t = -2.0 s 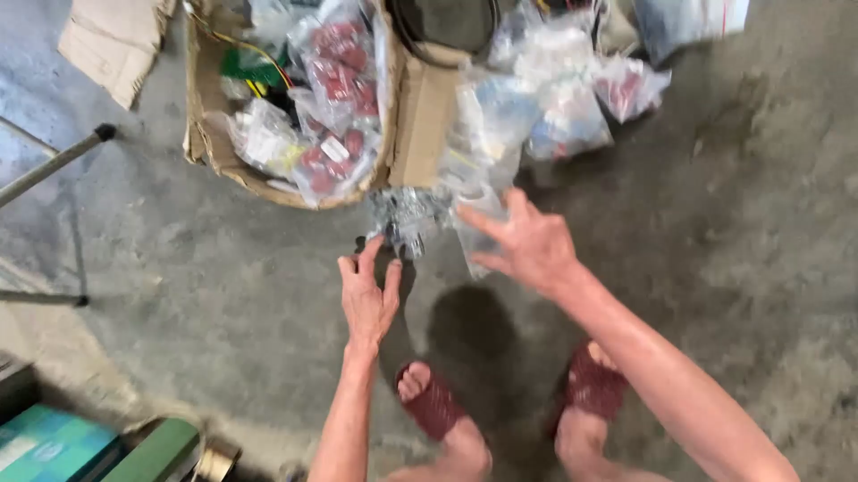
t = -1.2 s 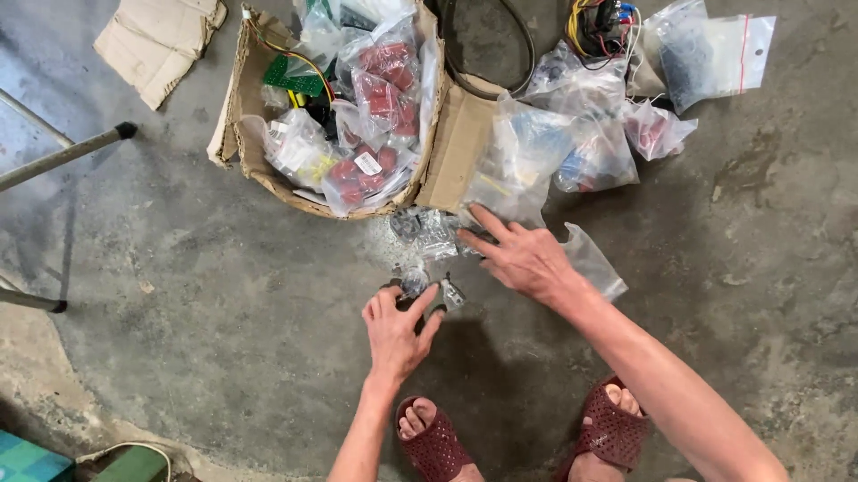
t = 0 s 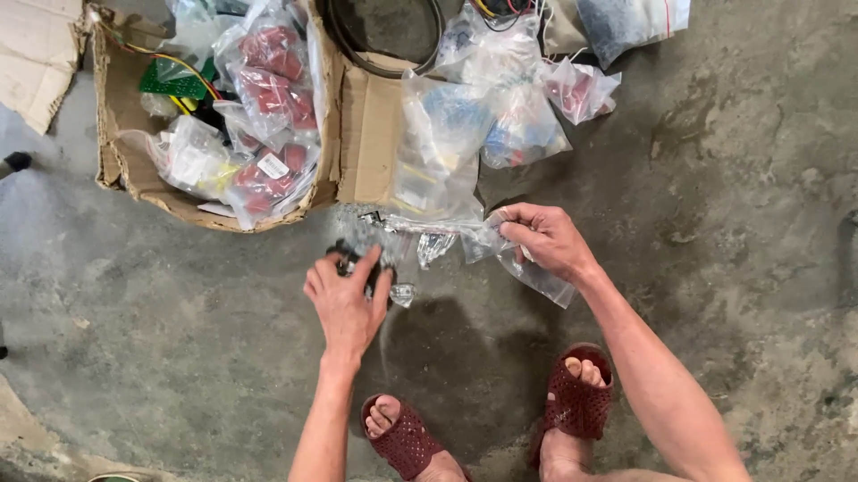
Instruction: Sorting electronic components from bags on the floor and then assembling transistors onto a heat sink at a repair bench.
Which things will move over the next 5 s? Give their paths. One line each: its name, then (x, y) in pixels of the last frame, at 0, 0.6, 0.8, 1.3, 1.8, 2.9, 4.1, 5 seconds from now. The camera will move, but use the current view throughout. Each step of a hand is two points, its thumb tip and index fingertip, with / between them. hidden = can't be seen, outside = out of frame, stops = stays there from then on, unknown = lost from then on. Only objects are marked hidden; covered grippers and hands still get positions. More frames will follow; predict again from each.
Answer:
large zip bag of blue and yellow components: (438, 150) (438, 153) (434, 154) (445, 142) (449, 148) (448, 136) (462, 151) (514, 148)
small flat zip bag of washers: hidden (389, 265) (386, 277) (395, 296) stops
knotted bag of long-legged transistors: (434, 246) (434, 246) (434, 246) (434, 246) (442, 253) (462, 249) stops
left hand: (388, 274)/(378, 254) (413, 290)/(388, 264) (416, 303)/(396, 280) (346, 305)/(320, 289) (325, 302)/(320, 301) (378, 248)/(360, 208) (381, 255)/(372, 242) (455, 280)/(454, 250)
right hand: (504, 232)/(493, 228) (484, 233)/(493, 226) (456, 237)/(456, 230) (469, 205)/(460, 208) (446, 264)/(448, 255) (442, 203)/(435, 182) (490, 182)/(506, 181) (543, 168)/(591, 125)

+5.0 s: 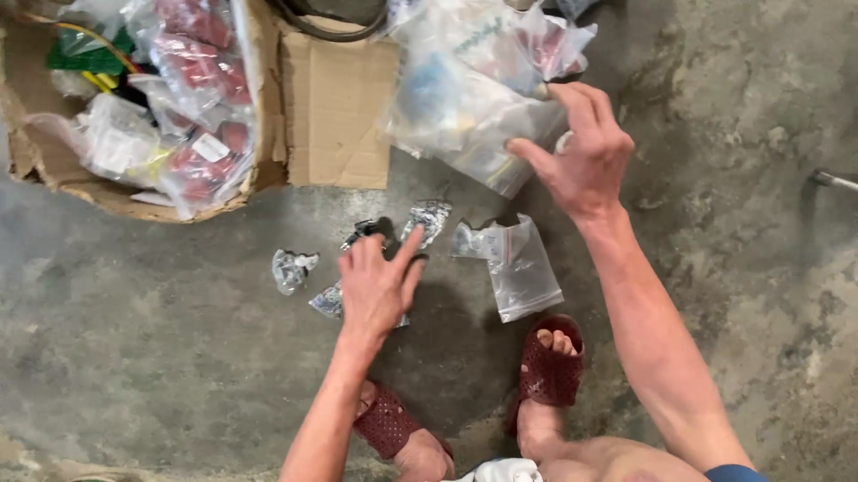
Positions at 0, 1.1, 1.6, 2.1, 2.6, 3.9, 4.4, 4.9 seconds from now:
small knotted bag of metal parts: (328, 301) (328, 301) (328, 301) (327, 309) (327, 331) (314, 332) hidden hidden
tiny knotted bag of transistors: (379, 320) (379, 320) (379, 320) (379, 320) (379, 320) (390, 335) stops
knotted bag of transistors: hidden (401, 276) (361, 305) stops
small crumpled zip bag with red stripe: (475, 241) (493, 226) (467, 237) stops
left hand: (420, 261)/(417, 230) (396, 315)/(385, 302) (329, 337)/(319, 325) (342, 316)/(316, 305) (334, 336)/(326, 335) (348, 337)/(347, 329) (339, 302)/(352, 276) (308, 274)/(298, 251)
right hand: (504, 139)/(550, 90) (493, 234)/(510, 222) (457, 264)/(460, 269) (385, 293)/(359, 288) (389, 308)/(386, 297) (403, 338)/(399, 325) (418, 284)/(420, 252) (406, 262)/(395, 244)

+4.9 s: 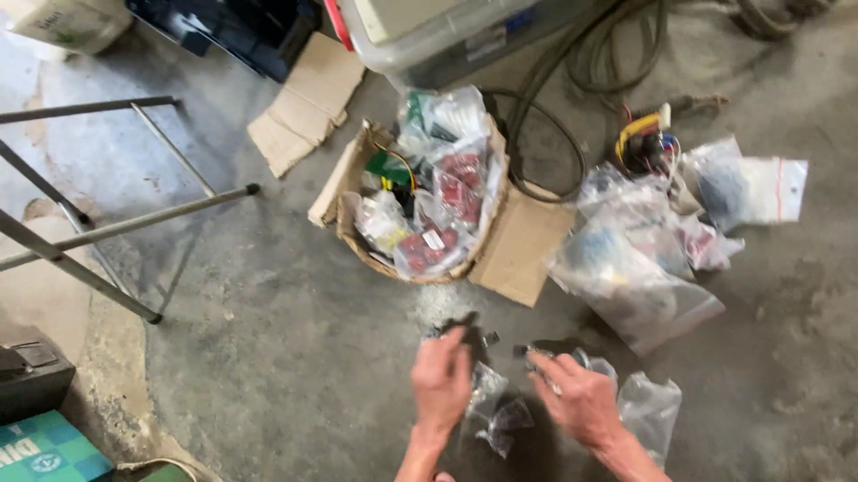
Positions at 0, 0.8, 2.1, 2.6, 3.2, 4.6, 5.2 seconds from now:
large zip bag of blue and yellow components: (630, 288) (630, 288) (610, 259) (726, 306) (809, 319) stops
cardboard box of bagged parts: (418, 194) (417, 198) (387, 194) stops
medium bag of blue, red and white parts: (650, 230) (650, 230) (650, 230) (639, 237) (623, 229) (567, 286) (566, 270)
clear bag with white labels: hidden hidden hidden hidden hidden (656, 193) (668, 221)
left hand: (460, 350)/(461, 331) (374, 250)/(365, 250) (501, 289)/(516, 271) (599, 265)/(640, 226) (552, 275)/(563, 257) (577, 266)/(580, 231) (569, 330)/(544, 278)
right hand: (533, 372)/(530, 354) (450, 296)/(435, 279) (614, 299)/(654, 257) (755, 336)/(793, 313) (616, 271)/(642, 232) (607, 248)/(640, 205) (693, 254)/(698, 229)

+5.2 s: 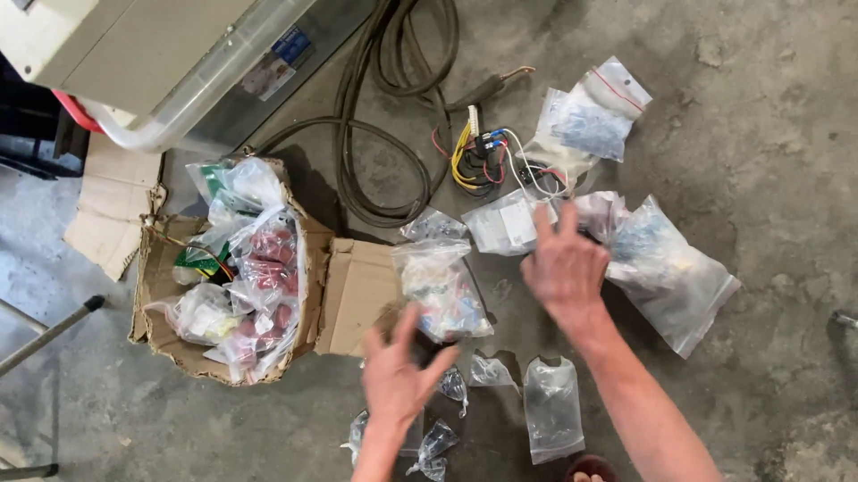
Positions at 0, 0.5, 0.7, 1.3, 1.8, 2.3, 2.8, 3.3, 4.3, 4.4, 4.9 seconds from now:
large zip bag of blue and yellow components: (666, 272) (666, 272) (666, 272) (666, 272) (666, 272) (666, 272) (666, 272) (666, 272) (692, 220) (704, 230) (731, 248)
medium bag of blue, red and white parts: (442, 289) (442, 289) (442, 289) (442, 289) (452, 270) (448, 245) (447, 214) (457, 209) stops
small clear bag of white pads: (407, 353) (413, 345) (415, 342) hidden hidden (439, 313) (440, 308) (451, 288) stops
clear bag with white labels: (507, 224) (545, 216) stops
small zip bag of dark components: (433, 226) (433, 226) (445, 216) (498, 240) (501, 230) (504, 183) stops
left hand: (458, 351)/(422, 303) (423, 347)/(409, 325) (420, 348)/(406, 325) (417, 343)/(405, 322) (448, 322)/(418, 283) (435, 352)/(410, 322) (427, 322)/(410, 322) (373, 336)/(373, 341) (291, 353)/(298, 319) (338, 346)/(332, 312) (351, 330)/(349, 333)
right hand: (547, 242)/(544, 216) (483, 246)/(458, 211) (449, 235)/(455, 229) (484, 275)/(492, 286) (487, 269)/(507, 285) (472, 292)/(468, 258) (456, 264)/(463, 232) (467, 281)/(460, 275) (705, 263)/(709, 255) (735, 264)/(752, 302) (754, 283)/(763, 319)

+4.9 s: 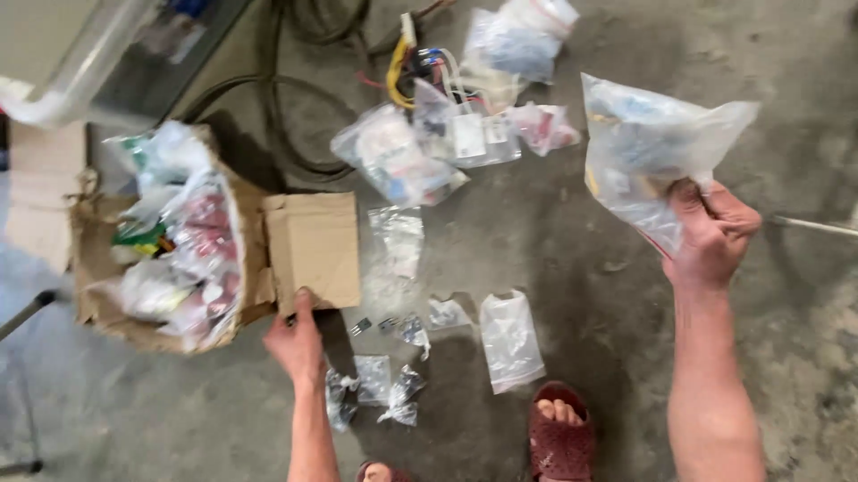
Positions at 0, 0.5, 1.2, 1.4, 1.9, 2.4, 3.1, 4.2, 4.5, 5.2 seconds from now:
large zip bag of blue and yellow components: (657, 154) (554, 189) stops
cardboard box of bagged parts: (168, 248) (169, 330) stops
small flat zip bag of washers: (371, 379) (371, 379) (371, 379) (371, 379) (374, 372) (381, 360) (376, 362) (399, 328) stops
small knotted bag of white washers: (333, 388) (333, 388) (333, 388) (333, 388) (349, 373) stops
small knotted bag of metal parts: (324, 411) (324, 411) (324, 411) (324, 411) (324, 411) (324, 411) (324, 411) (348, 415) (361, 411) (373, 401)
tiny knotted bag of transistors: (402, 414) (402, 414) (402, 414) (402, 414) (402, 414) (402, 414) (402, 414) (420, 355) (408, 365) (402, 375)
small crumpled zip bag with red stripe: (448, 313) (448, 313) (433, 316) (404, 320) stops
left hand: (302, 293)/(304, 297) (365, 316)/(359, 308) (363, 318)/(352, 290) (295, 391)/(298, 370) (365, 393)/(338, 387) (377, 432)/(368, 422) (374, 418)/(356, 403) (349, 414)/(359, 420) (356, 416)/(365, 412) (367, 386)/(334, 372)
right hand: (676, 182)/(688, 217) (542, 228)/(559, 209) (459, 330)/(461, 297) (465, 289)/(469, 271) (386, 407)/(379, 380) (441, 335)/(435, 325) (396, 376)/(376, 362) (430, 356)/(425, 352) (416, 364)/(411, 364) (411, 370)/(406, 364)

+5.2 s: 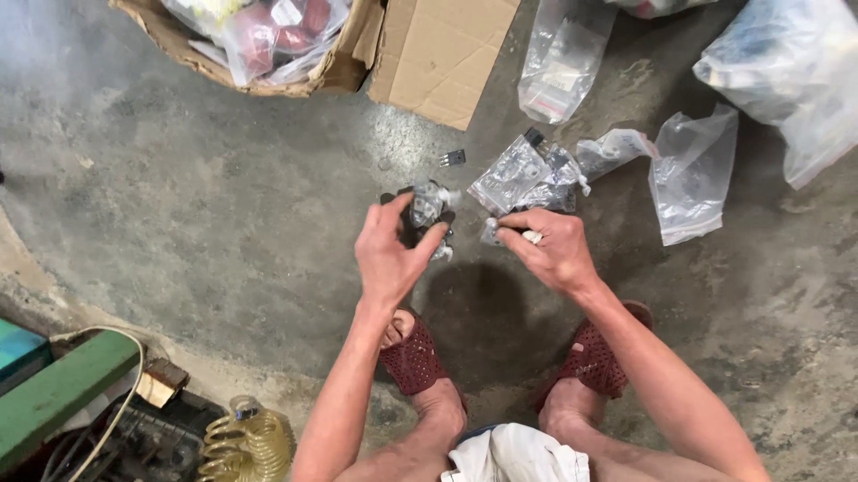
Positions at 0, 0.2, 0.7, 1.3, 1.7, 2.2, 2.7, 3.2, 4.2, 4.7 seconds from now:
small flat zip bag of washers: (508, 175) (508, 175) (510, 177) (480, 186) (487, 183) stops
small knotted bag of white washers: (428, 204) (419, 198) (416, 217) (418, 209) (419, 204) (423, 209) (423, 209) (421, 207) (471, 228) hidden
tiny knotted bag of transistors: (492, 232) (492, 231) (498, 242) (498, 242) (498, 242) (498, 242) (498, 242) (483, 246) (552, 206) (522, 225)
knotted bag of transistors: (547, 201) (547, 201) (547, 201) (547, 201) (547, 201) (547, 201) (587, 212) (588, 188) stops
knotted bag of long-legged transistors: (564, 169) (564, 169) (564, 169) (583, 162) (571, 170) (522, 172) (522, 172) (522, 172) (522, 172) hidden
small crumpled zip bag with red stripe: (613, 151) (613, 151) (613, 151) (613, 151) (613, 151) (623, 152) (596, 149) (596, 149) (596, 149) (588, 152)
left hand: (442, 228)/(410, 197) (417, 215)/(402, 201) (415, 232)/(389, 205) (467, 216)/(462, 193) (443, 225)/(442, 209) (418, 231)/(387, 207) (421, 233)/(395, 213) (425, 253)/(405, 208) (484, 252)/(452, 210) (471, 213)/(455, 166)
right hand: (501, 229)/(499, 221) (506, 232)/(506, 225) (535, 198)/(544, 166) (577, 196)/(586, 161) (573, 220)/(558, 189) (591, 206)/(594, 179) (537, 241)/(536, 221) (488, 252)/(482, 228) (531, 231)/(524, 209) (566, 178)/(588, 144)

